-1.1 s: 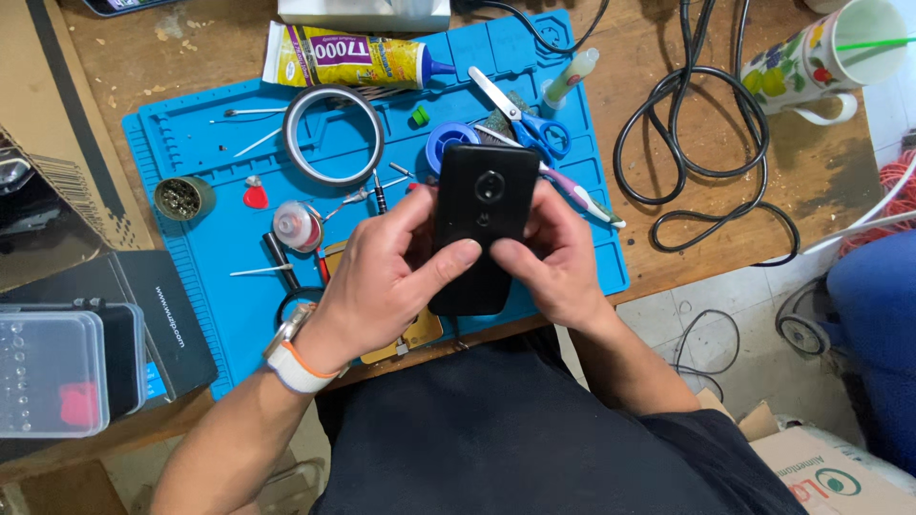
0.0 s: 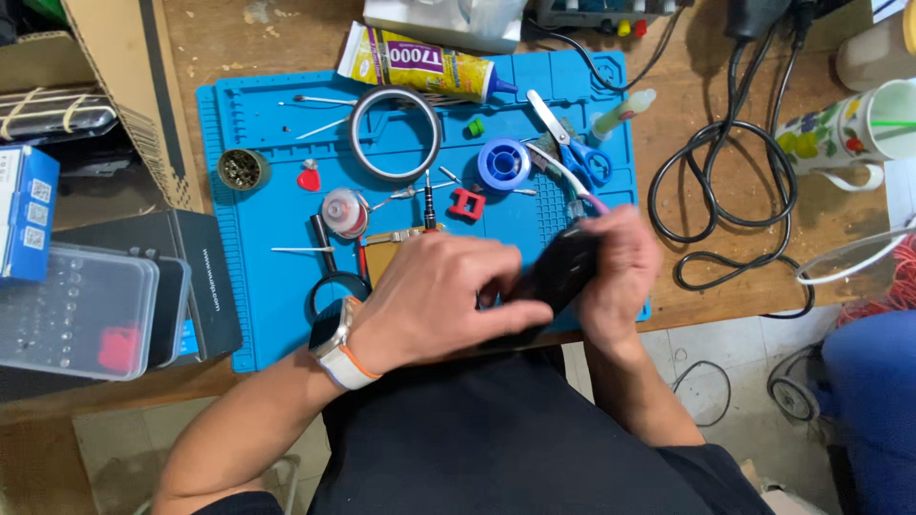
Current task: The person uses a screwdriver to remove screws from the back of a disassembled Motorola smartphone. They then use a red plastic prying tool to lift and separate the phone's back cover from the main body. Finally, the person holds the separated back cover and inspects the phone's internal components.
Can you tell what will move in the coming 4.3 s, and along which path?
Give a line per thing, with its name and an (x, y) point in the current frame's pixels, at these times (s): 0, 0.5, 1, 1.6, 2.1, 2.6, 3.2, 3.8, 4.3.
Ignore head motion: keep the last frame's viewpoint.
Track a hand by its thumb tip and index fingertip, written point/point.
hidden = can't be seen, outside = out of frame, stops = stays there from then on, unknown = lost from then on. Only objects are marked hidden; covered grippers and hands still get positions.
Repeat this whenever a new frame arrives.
black Motorola smartphone: (544, 286) (502, 258) (422, 256) (406, 312) (341, 343) (380, 255) (275, 284) (290, 277) (286, 334)
left hand: (549, 311)/(487, 301) (472, 322)/(418, 320) (354, 370)/(384, 383) (313, 385)/(315, 392) (234, 304)/(259, 331) (250, 467)/(264, 388) (314, 341)/(276, 301) (340, 338)/(329, 291) outside/(6, 207)
right hand: (614, 219)/(586, 238) (509, 316)/(500, 339) (413, 344)/(442, 373) (410, 266)/(412, 281) (335, 382)/(342, 351) (358, 304)/(357, 251) (268, 318)/(249, 251) (329, 370)/(319, 338) outside/(700, 269)

